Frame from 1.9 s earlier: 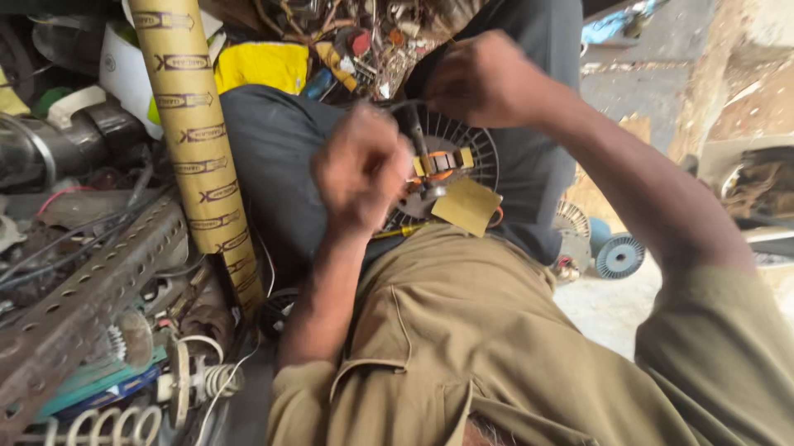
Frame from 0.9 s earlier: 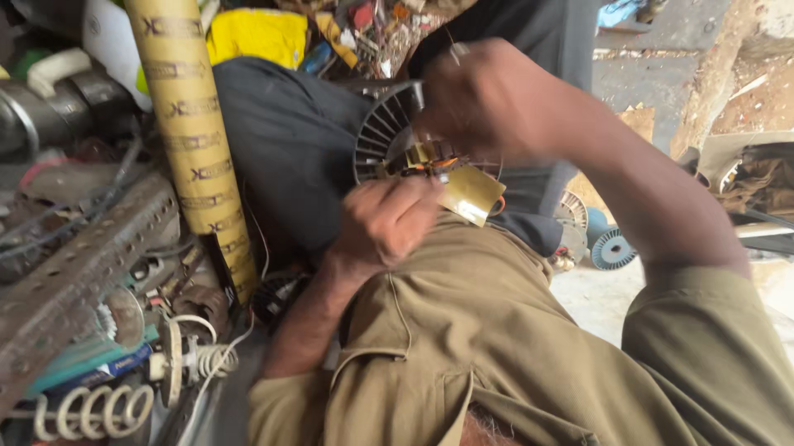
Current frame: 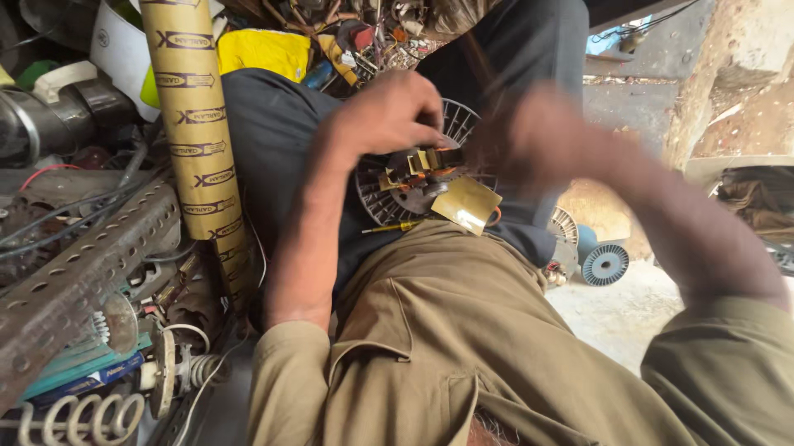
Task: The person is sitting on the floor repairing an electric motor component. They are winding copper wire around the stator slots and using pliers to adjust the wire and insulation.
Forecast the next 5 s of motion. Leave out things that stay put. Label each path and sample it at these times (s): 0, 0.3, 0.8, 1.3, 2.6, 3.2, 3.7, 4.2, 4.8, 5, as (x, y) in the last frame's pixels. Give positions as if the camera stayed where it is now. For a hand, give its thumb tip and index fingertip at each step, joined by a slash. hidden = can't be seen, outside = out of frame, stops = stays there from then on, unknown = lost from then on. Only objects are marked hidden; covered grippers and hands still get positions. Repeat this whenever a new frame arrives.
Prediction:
motor stator with shaft: (427, 165) (437, 161) (431, 164) (425, 157) (437, 154) (438, 164) (435, 158) (445, 156) (429, 163) (442, 159)
yellow screwdriver: (397, 227) (385, 229) (364, 232) (344, 235) (388, 241) (407, 214) stops
thin copper wire: (481, 72) (421, 103) (442, 136) (415, 94) (415, 94) (415, 94) (472, 74) (507, 33) (488, 85) (450, 216)
left hand: (463, 125)/(444, 115) (417, 203)/(414, 194) (395, 236)/(404, 221) (390, 228)/(383, 223) (410, 216)/(403, 208) (428, 177)/(429, 164) (449, 129)/(438, 125) (454, 160)/(440, 141) (458, 117)/(440, 110) (442, 126)/(435, 114)
right hand: (482, 165)/(469, 160) (436, 131)/(430, 120) (470, 93)/(461, 92) (423, 179)/(420, 145) (442, 183)/(435, 144) (456, 163)/(439, 154) (482, 190)/(474, 175) (483, 110)/(476, 102) (486, 101)/(488, 97) (460, 205)/(468, 198)

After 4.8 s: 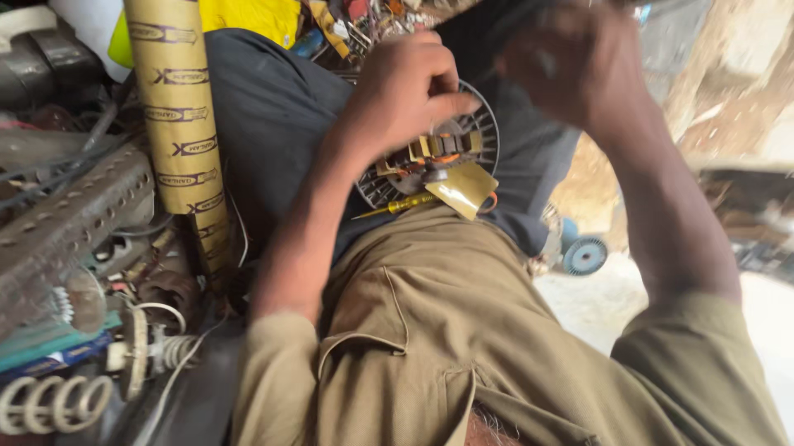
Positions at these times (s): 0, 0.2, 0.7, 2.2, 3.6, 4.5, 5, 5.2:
motor stator with shaft: (434, 150) (448, 146) (437, 148) (449, 148) (463, 145) (446, 155) (434, 157) (441, 156)
thin copper wire: (499, 68) (453, 206) (492, 50) (477, 182) (449, 91) (458, 199) (494, 56) (489, 76)
left hand: (467, 102)/(449, 93) (450, 110)/(443, 97) (464, 120)/(455, 104) (477, 101)/(472, 93) (442, 179)/(436, 172) (468, 117)/(461, 104) (464, 115)/(451, 101) (433, 171)/(430, 161)
right hand: (497, 86)/(500, 82) (464, 195)/(472, 188) (488, 156)/(477, 146) (498, 182)/(485, 172) (466, 123)/(456, 110) (507, 193)/(488, 184) (492, 174)/(480, 160) (477, 175)/(460, 157)

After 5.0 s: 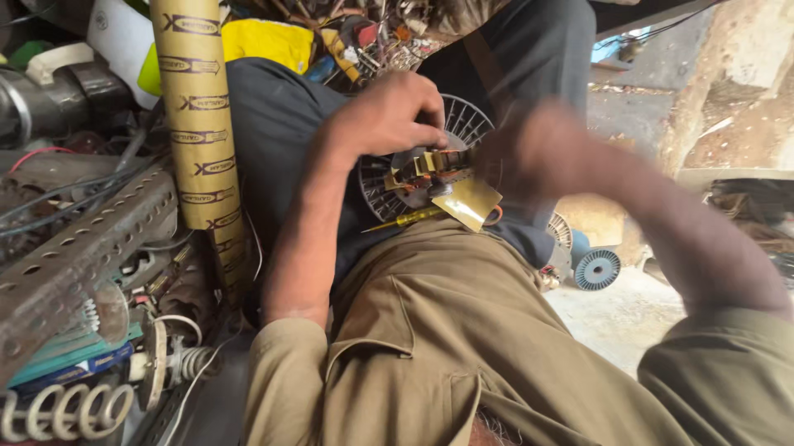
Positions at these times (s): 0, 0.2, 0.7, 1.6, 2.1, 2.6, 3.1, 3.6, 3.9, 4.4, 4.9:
motor stator with shaft: (431, 166) (438, 164) (461, 157) (451, 154) (444, 159) (447, 154) (438, 156) (432, 159) (447, 153) (442, 160) (444, 151)
thin copper wire: (486, 68) (483, 86) (513, 53) (432, 105) (459, 150) (445, 92) (465, 64) (484, 77) (443, 118) (493, 99) (426, 103)
left hand: (459, 124)/(446, 112) (430, 179)/(427, 170) (478, 184)/(471, 166) (443, 185)/(438, 181) (458, 190)/(458, 175) (446, 181)/(439, 177) (461, 118)/(451, 107) (476, 110)/(452, 102) (452, 181)/(451, 170) (449, 107)/(445, 102) (438, 184)/(432, 179)
right hand: (488, 181)/(476, 168) (473, 182)/(456, 166) (515, 147)/(516, 138) (433, 136)/(436, 124) (487, 172)/(471, 152) (476, 95)/(484, 87) (488, 168)/(492, 163) (495, 91)/(497, 88) (450, 129)/(453, 119) (508, 104)/(510, 99) (451, 137)/(446, 125)

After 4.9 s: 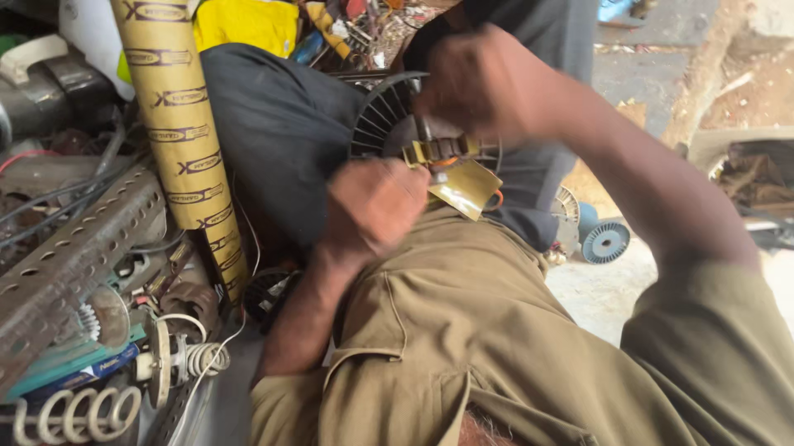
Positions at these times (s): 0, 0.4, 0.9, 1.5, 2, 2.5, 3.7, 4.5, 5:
motor stator with shaft: (437, 151) (436, 157) (431, 154) (428, 154) (427, 164) (445, 162) (435, 160) (445, 150) (423, 160)
thin copper wire: (417, 99) (437, 64) (478, 51) (477, 47) (510, 17) (473, 79) (468, 82) (436, 76) (488, 39)
left hand: (431, 186)/(424, 182) (455, 123)/(442, 109) (475, 120)/(460, 102) (468, 112)/(453, 101) (469, 116)/(449, 107) (445, 121)/(425, 124) (448, 116)/(434, 112) (466, 136)/(460, 126) (469, 130)/(452, 114)
right hand: (444, 135)/(439, 122) (480, 201)/(467, 193) (495, 166)/(484, 150) (490, 179)/(477, 163) (488, 125)/(481, 119) (470, 99)/(475, 89) (473, 101)/(468, 88) (493, 211)/(486, 207) (494, 162)/(480, 152)

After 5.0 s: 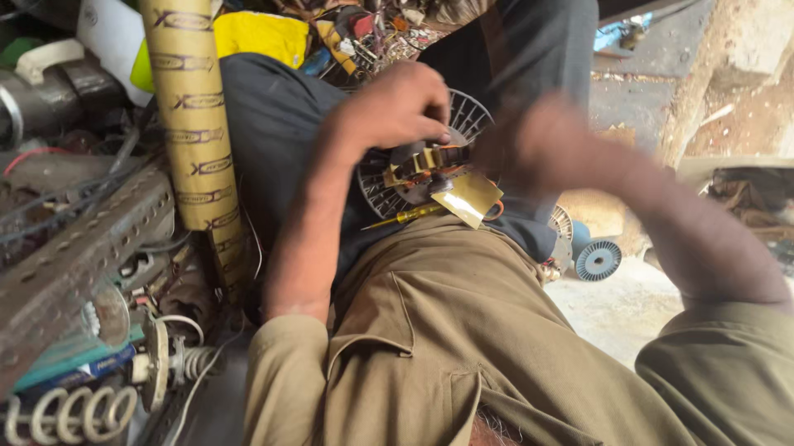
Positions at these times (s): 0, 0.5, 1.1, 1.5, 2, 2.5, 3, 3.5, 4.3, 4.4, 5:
motor stator with shaft: (429, 162) (437, 169) (442, 163) (457, 154) (451, 159) (450, 151) (454, 157) (441, 158) (455, 162) stops
thin copper wire: (494, 50) (537, 23) (558, 17) (479, 30) (436, 129) (461, 143) (450, 211) (475, 69) (476, 52) (488, 32) (488, 33)
left hand: (474, 135)/(458, 119) (470, 135)/(443, 124) (476, 121)/(459, 111) (434, 167)/(424, 170) (431, 177)/(419, 182) (456, 177)/(452, 166) (467, 140)/(464, 132) (470, 130)/(460, 118) (442, 189)/(432, 191) (443, 158)/(424, 165) (440, 153)/(427, 152)
right hand: (497, 167)/(484, 157) (489, 121)/(487, 111) (496, 136)/(484, 127) (457, 121)/(454, 112) (457, 146)/(466, 133) (479, 184)/(465, 175) (495, 209)/(492, 196) (501, 185)/(488, 172) (460, 150)/(455, 138) (459, 111)/(456, 98) (460, 111)/(458, 105)

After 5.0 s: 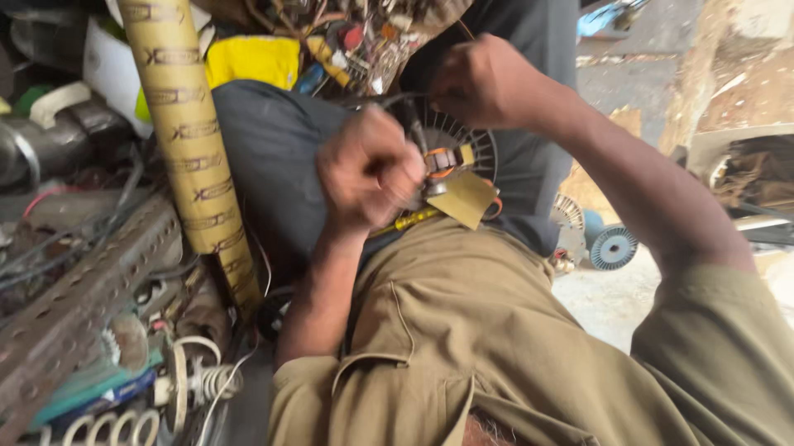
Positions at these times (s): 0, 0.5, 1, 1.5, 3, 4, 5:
motor stator with shaft: (440, 160) (441, 160) (426, 161) (438, 155) (438, 161) (428, 163) (418, 163)
thin copper wire: (466, 31) (444, 46) (465, 64) (417, 70) (427, 105) (475, 58) (474, 53)
left hand: (425, 156)/(413, 156) (432, 192)/(415, 189) (437, 187)/(433, 182) (446, 142)/(442, 135) (423, 157)/(409, 158) (439, 194)/(430, 190) (453, 134)/(435, 122)
right hand: (447, 111)/(444, 105) (443, 146)/(431, 132) (463, 186)/(457, 173) (485, 214)/(476, 195) (443, 110)/(442, 105) (471, 174)/(463, 165) (483, 170)/(464, 162)

